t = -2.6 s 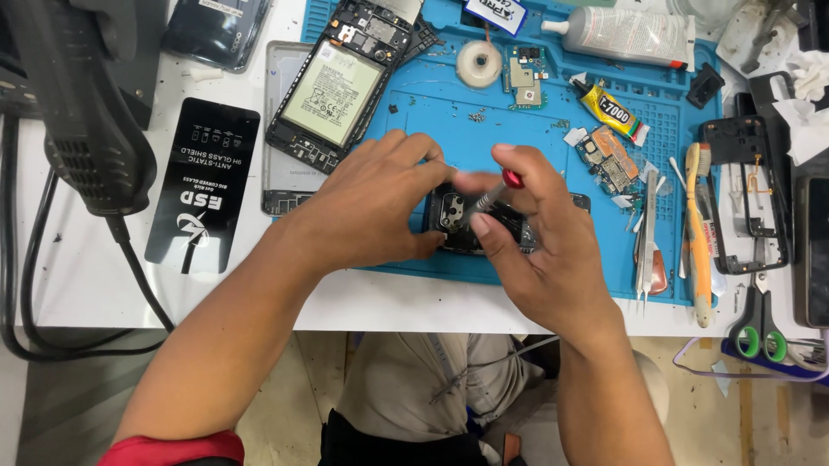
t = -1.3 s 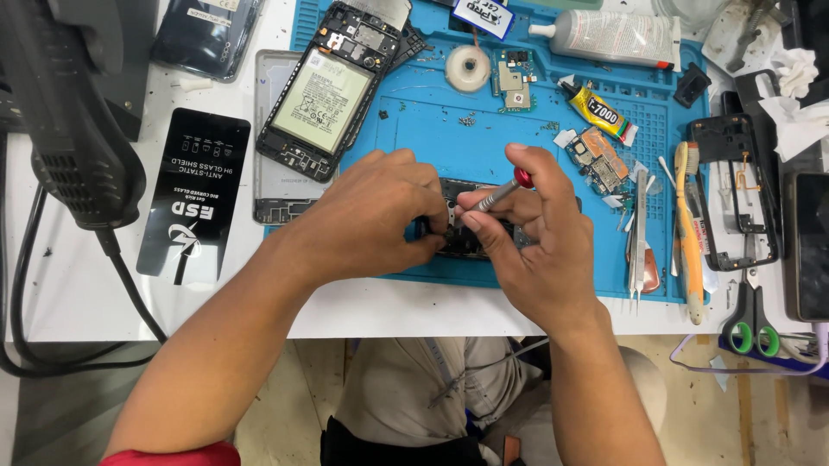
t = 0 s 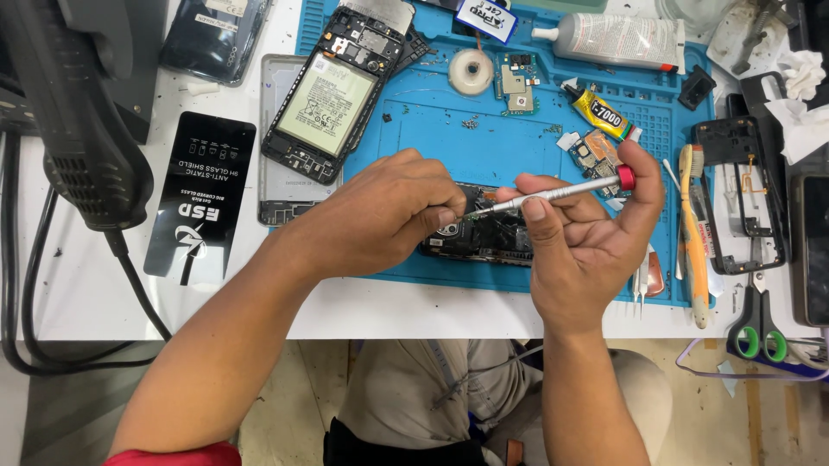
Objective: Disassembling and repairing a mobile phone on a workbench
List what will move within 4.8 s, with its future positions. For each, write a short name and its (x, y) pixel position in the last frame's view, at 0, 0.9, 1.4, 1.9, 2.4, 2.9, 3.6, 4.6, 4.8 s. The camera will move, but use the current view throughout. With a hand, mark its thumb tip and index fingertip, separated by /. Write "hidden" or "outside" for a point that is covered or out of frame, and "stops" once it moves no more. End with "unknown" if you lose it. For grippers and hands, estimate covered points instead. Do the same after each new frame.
silver precision screwdriver with red cap: (551, 195) (495, 226) (462, 229) (475, 225) (477, 225) (466, 227) (472, 206) (468, 210) (464, 211)
left hand: (451, 214)/(445, 233) (427, 204)/(437, 172) (428, 227)/(438, 172) (429, 214)/(441, 178) (435, 210)/(435, 176) (432, 211)/(433, 185) (432, 209)/(436, 177) stops
right hand: (534, 199)/(620, 152) (479, 241)/(536, 189) (457, 249)/(484, 195) (466, 234)/(501, 193) (470, 244)/(504, 190) (454, 240)/(482, 195) (453, 223)/(490, 167) (441, 229)/(490, 171) (455, 229)/(481, 167)

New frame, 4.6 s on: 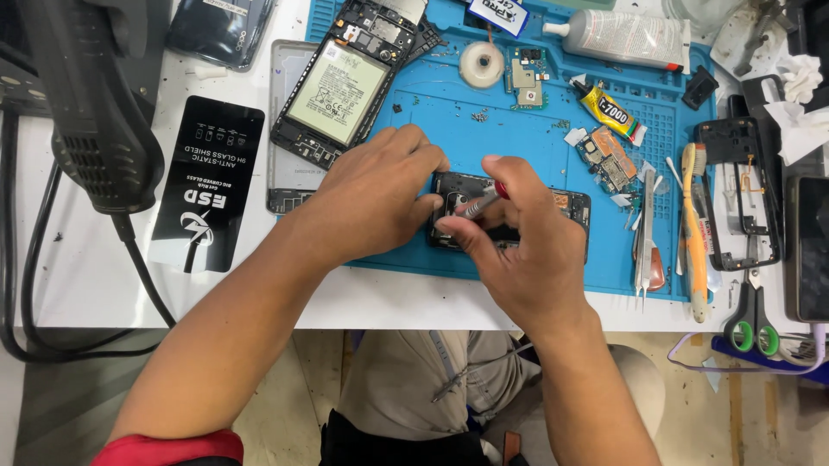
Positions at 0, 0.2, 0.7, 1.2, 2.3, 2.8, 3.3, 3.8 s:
silver precision screwdriver with red cap: (477, 206) (474, 207) (575, 180) (619, 185) hidden (624, 208) stops
opened black phone with blue edge and copper strip: (510, 217) (510, 217) (511, 217) (509, 206) (489, 164) (469, 231) (522, 312) (547, 320)
left hand: (435, 204)/(437, 171) (432, 203)/(437, 173) (439, 263)/(444, 164) (421, 239)/(452, 157) (429, 184)/(456, 78) (473, 156)/(482, 160) (540, 284)/(535, 271) (559, 287)/(542, 299)
right hand: (444, 224)/(496, 167) (460, 225)/(488, 163) (564, 180)/(645, 115) (618, 204)/(616, 170) (477, 137)/(470, 118) (503, 169)/(502, 159) (567, 278)/(552, 284) (577, 298)/(561, 305)

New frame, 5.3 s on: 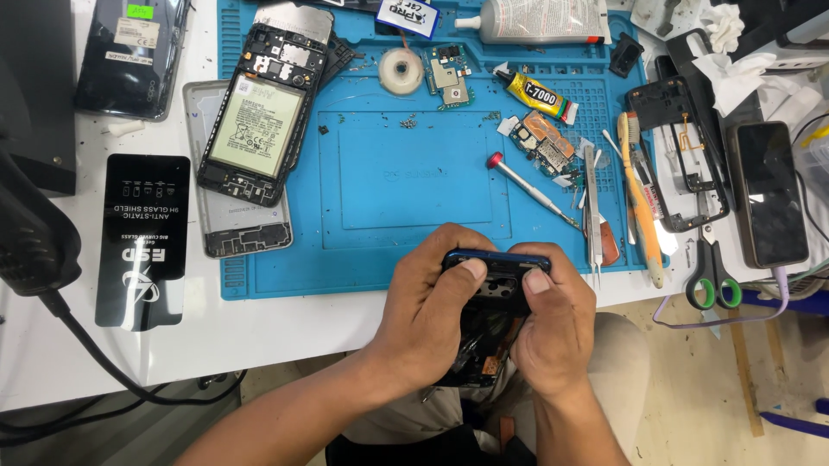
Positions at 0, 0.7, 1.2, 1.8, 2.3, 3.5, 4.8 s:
silver precision screwdriver with red cap: (534, 192) (534, 192) (534, 192) (534, 192) (536, 189) (533, 151) (660, 150)
opened black phone with blue edge and copper strip: (484, 317) (482, 240) (504, 188) (445, 226) (432, 225) (454, 216) (458, 216)
left hand: (473, 264)/(492, 264) (418, 159)/(430, 172) (358, 101)/(373, 95) (398, 262)/(426, 188) (406, 267)/(419, 187) (451, 266)/(432, 189) (431, 171)/(420, 186)
right hand: (532, 275)/(507, 270) (473, 330)/(503, 209) (568, 245)/(483, 208) (482, 278)/(445, 180) (545, 199)/(535, 170) (551, 134)/(582, 101) (693, 151)/(744, 137)

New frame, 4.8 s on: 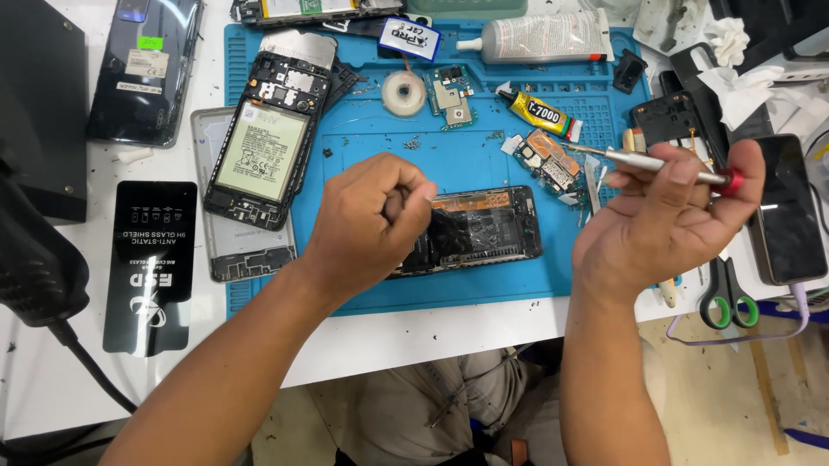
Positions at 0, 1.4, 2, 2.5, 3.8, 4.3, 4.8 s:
silver precision screwdriver with red cap: (658, 166) (530, 192) (496, 211) (476, 221) (467, 205) (463, 203) (471, 202)
left hand: (429, 190)/(418, 204) (434, 199)/(437, 207) (416, 216)/(424, 191) (422, 226)/(410, 198) (422, 224)/(424, 217) stops
right hand: (693, 165)/(746, 149) (544, 187)/(603, 148) (496, 214)/(536, 159) (479, 223)/(505, 173) (437, 219)/(469, 168) (449, 218)/(468, 158) (444, 224)/(478, 159)

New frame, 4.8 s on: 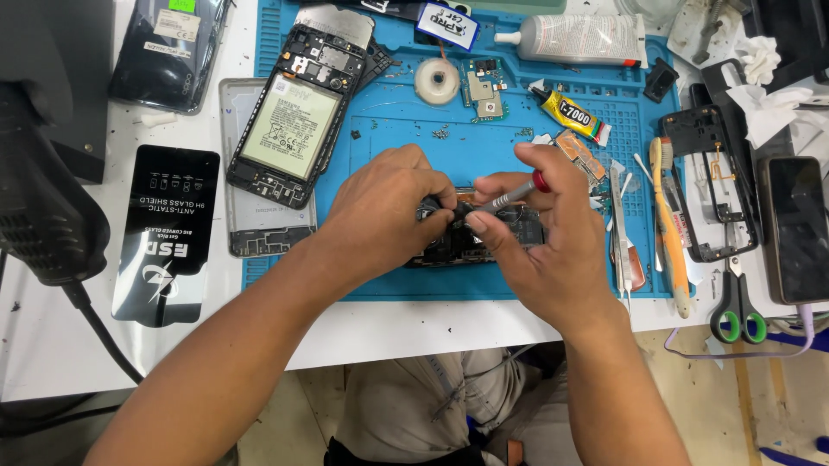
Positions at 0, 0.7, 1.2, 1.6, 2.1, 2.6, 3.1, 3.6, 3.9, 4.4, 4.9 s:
silver precision screwdriver with red cap: (508, 198) (623, 213) (626, 222) (625, 225) (618, 232) (595, 242) (587, 245) (592, 247) stops
opened black phone with blue edge and copper strip: (471, 228) (494, 220) stops
left hand: (448, 215)/(447, 213) (471, 259)/(484, 235) (506, 294)/(503, 230) (514, 312)/(515, 232) (501, 244)/(498, 234) (513, 240)/(512, 238) (494, 243)/(496, 255) (499, 231)/(494, 246) (500, 236)/(494, 250) stops
right hand: (476, 218)/(520, 155) (623, 205)/(693, 189) (628, 214)/(695, 203) (630, 215)/(694, 209) (626, 224)/(696, 207) (595, 241)/(668, 211) (585, 247)/(654, 212) (603, 252)/(676, 222) stops

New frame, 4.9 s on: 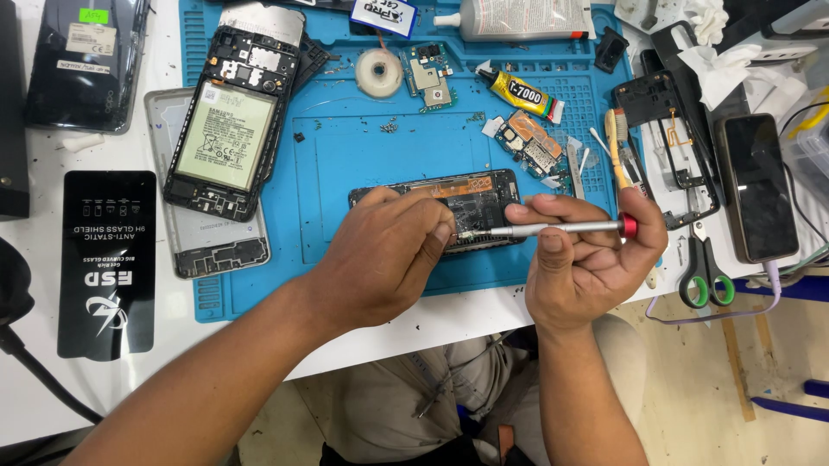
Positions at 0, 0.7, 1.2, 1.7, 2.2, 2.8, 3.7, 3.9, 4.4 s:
silver precision screwdriver with red cap: (549, 229) (544, 225) (550, 225) (552, 225) (525, 196) (459, 160) stops
left hand: (445, 227)/(442, 244) (446, 226)/(438, 241) (448, 224)/(444, 241) (448, 230)/(449, 234) (360, 181)/(349, 170) (381, 179)/(357, 186) stops
right hand: (556, 234)/(628, 199) (524, 235)/(617, 195) (529, 233)/(621, 195) (537, 231)/(625, 199) (502, 201)/(585, 165) (439, 177)/(481, 106) (445, 171)/(492, 97) (443, 171)/(492, 99) (440, 175)/(483, 109)

